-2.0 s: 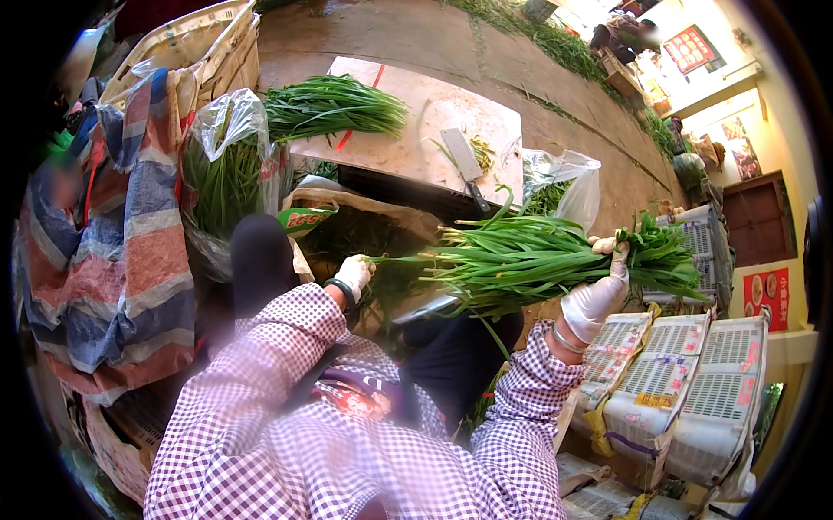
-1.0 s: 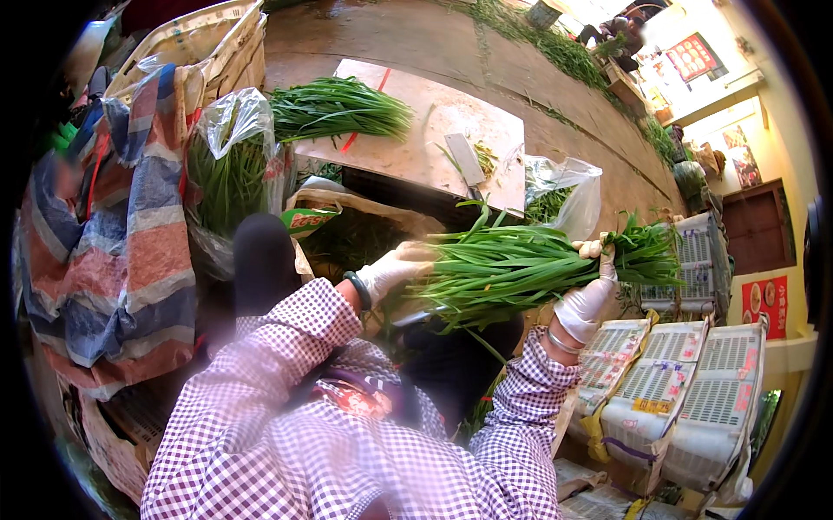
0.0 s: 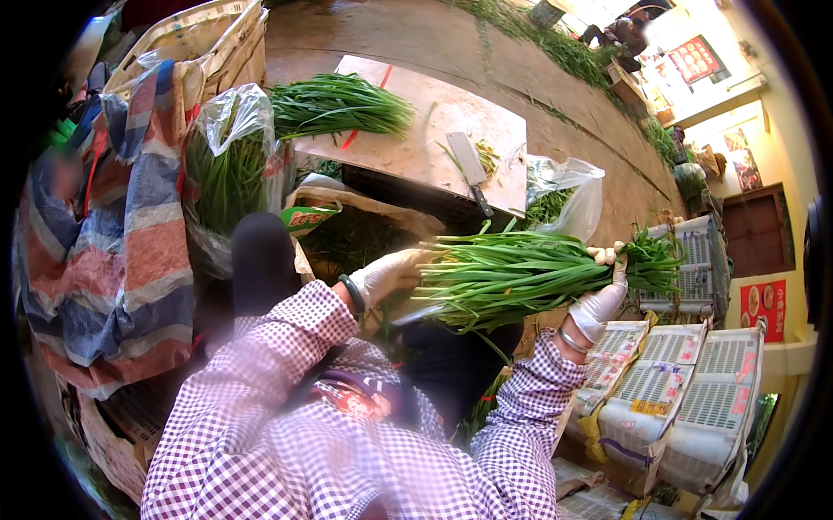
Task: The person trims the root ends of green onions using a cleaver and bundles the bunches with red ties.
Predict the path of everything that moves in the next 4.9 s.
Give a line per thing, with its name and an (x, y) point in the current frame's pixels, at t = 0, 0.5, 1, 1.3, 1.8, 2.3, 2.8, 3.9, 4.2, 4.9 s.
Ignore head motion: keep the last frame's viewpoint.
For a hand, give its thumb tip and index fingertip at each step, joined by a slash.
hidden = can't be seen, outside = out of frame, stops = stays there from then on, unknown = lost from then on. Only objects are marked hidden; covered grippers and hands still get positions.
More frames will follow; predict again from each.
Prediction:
bunch of green onions: (540, 273) (537, 271) (537, 268) (541, 274) (535, 270) (530, 269) (531, 272) (527, 284) (518, 283) (526, 291)
left hand: (421, 254)/(433, 254) (429, 267)/(425, 262) (419, 263)/(414, 262) (382, 256)/(380, 255) (410, 259)/(409, 261) (425, 274)/(431, 267) (421, 276)/(424, 275) (415, 269)/(419, 272) (423, 253)/(438, 251) (365, 240)/(375, 255)
right hand: (627, 253)/(619, 247) (616, 247)/(604, 244) (609, 243)/(597, 240) (623, 251)/(611, 246) (613, 245)/(601, 240) (612, 247)/(602, 241) (613, 254)/(608, 247) (621, 274)/(624, 265) (617, 268)/(618, 260) (628, 280)/(632, 270)

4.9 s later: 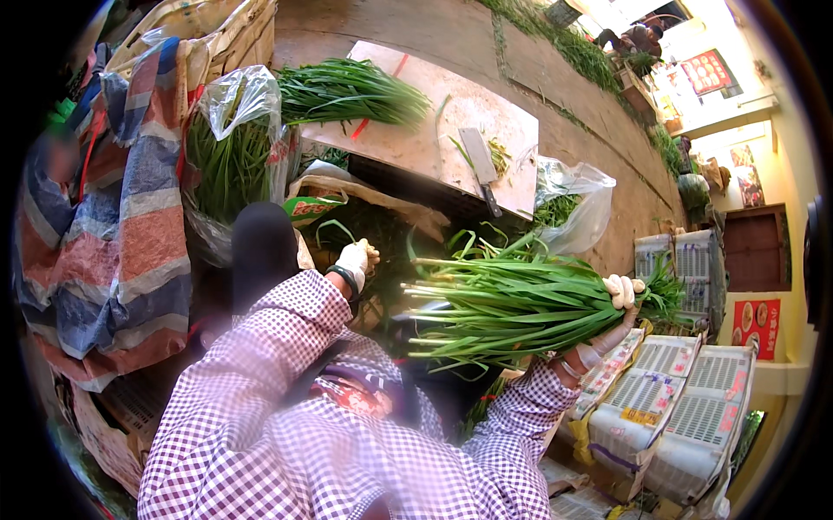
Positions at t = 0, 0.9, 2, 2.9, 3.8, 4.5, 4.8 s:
bunch of green onions: (536, 304) (533, 301) (522, 296) (538, 305) (519, 300) (519, 290) (517, 285)
left hand: (372, 235)/(381, 251) (418, 260)/(428, 263) (437, 270)/(429, 276) (415, 283)/(412, 281) (420, 257)/(447, 273) (421, 285)/(444, 283) (429, 285)/(448, 282)
right hand: (637, 303)/(641, 293) (631, 297)/(633, 290) (614, 289)/(610, 279) (642, 301)/(642, 291) (607, 287)/(607, 278) (621, 265)/(619, 258) (613, 257)/(611, 250)

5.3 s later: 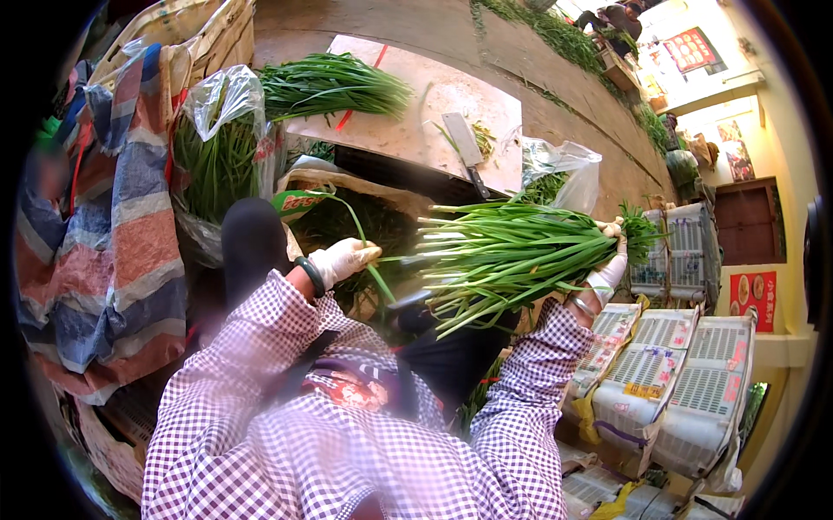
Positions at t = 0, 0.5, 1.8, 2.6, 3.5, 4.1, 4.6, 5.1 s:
bunch of green onions: (527, 251) (522, 242) (535, 238) (531, 237) (504, 248) (532, 244) (520, 238) (517, 234)
left hand: (384, 250)/(378, 262) (438, 265)/(447, 262) (406, 280)/(403, 283) (402, 280)/(406, 280) (398, 234)/(428, 241) (394, 242)/(400, 248) (414, 284)/(429, 268) (403, 253)/(418, 256)
right hand: (621, 231)/(620, 217) (612, 215)/(608, 206) (621, 218)/(616, 212) (624, 217)/(617, 211) (588, 220)/(585, 215) (622, 237)/(619, 225) (609, 229)/(605, 217) (605, 225)/(602, 214)

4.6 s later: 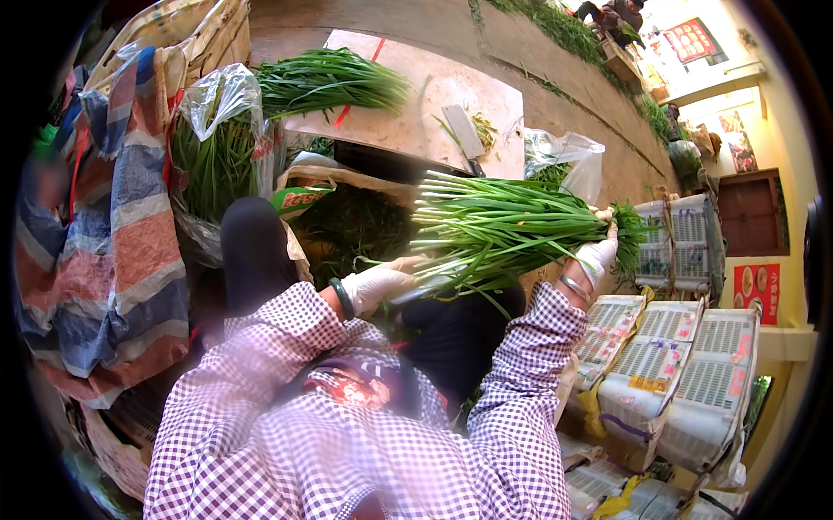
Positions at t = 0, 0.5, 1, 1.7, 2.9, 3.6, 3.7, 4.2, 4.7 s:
bunch of green onions: (523, 230) (520, 226) (517, 227) (527, 229) (516, 230) (508, 250) (505, 247) (536, 269) (526, 278)
left hand: (416, 279)/(431, 262) (404, 248)/(420, 251) (442, 273)/(451, 257) (408, 283)/(411, 267) (417, 248)/(412, 259) (375, 210)/(424, 231) (375, 209)/(420, 230) (369, 272)/(364, 252) (397, 264)/(397, 244)
right hand: (613, 220)/(609, 207) (608, 216)/(605, 205) (602, 214)/(598, 207) (615, 215)/(612, 208) (594, 204)/(586, 197) (616, 235)/(613, 227) (605, 233)/(603, 223) (634, 265)/(634, 258) (634, 279)/(631, 275)

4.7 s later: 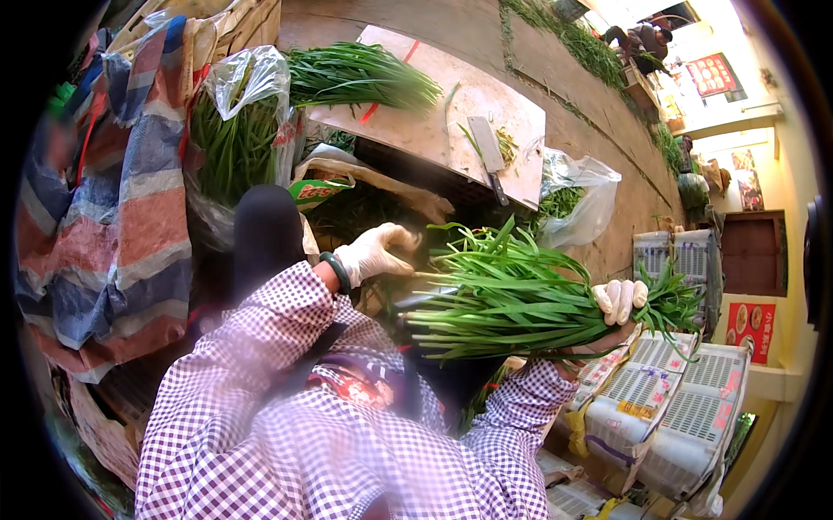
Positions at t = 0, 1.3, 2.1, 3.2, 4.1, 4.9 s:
bunch of green onions: (540, 299) (525, 333) (535, 336) (330, 219) (260, 231) (245, 237)
left hand: (411, 270)/(412, 249) (423, 265)/(437, 209) (415, 236)/(420, 243) (326, 186)/(335, 175) (179, 218)/(194, 214) (173, 247)/(192, 239)
right hand: (642, 311)/(639, 307) (637, 366)/(632, 367) (626, 381)/(638, 366) (377, 190)/(390, 147) (360, 277)/(366, 251) (318, 306)/(318, 298)

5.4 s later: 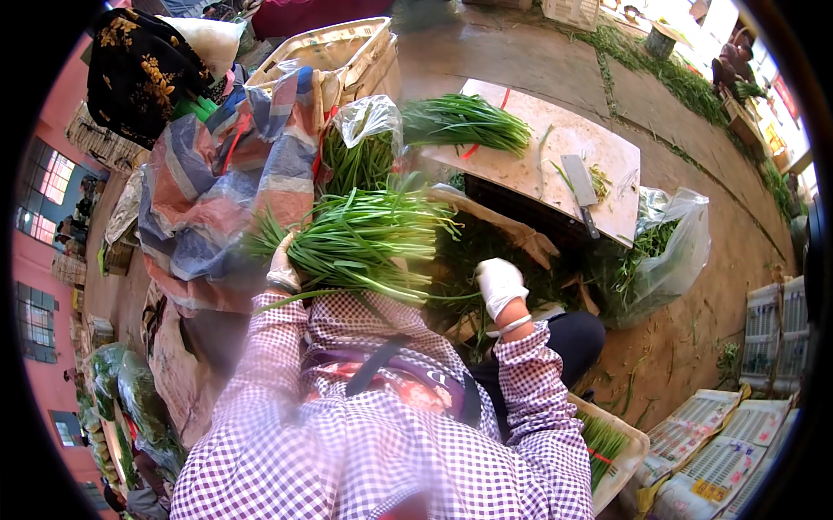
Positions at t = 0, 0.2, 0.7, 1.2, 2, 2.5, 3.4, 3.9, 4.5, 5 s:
bunch of green onions: (354, 240) (353, 242) (356, 247) (364, 250) (366, 252) (363, 250) (356, 264) stops
right hand: (476, 278)/(483, 276) (439, 242)/(452, 226) (423, 259)/(426, 252) (455, 255)/(453, 252) (489, 253)/(490, 254) (438, 251)/(425, 225) (431, 302)/(423, 286) (511, 285)/(508, 275) (434, 240)/(427, 244) (453, 260)/(455, 250)

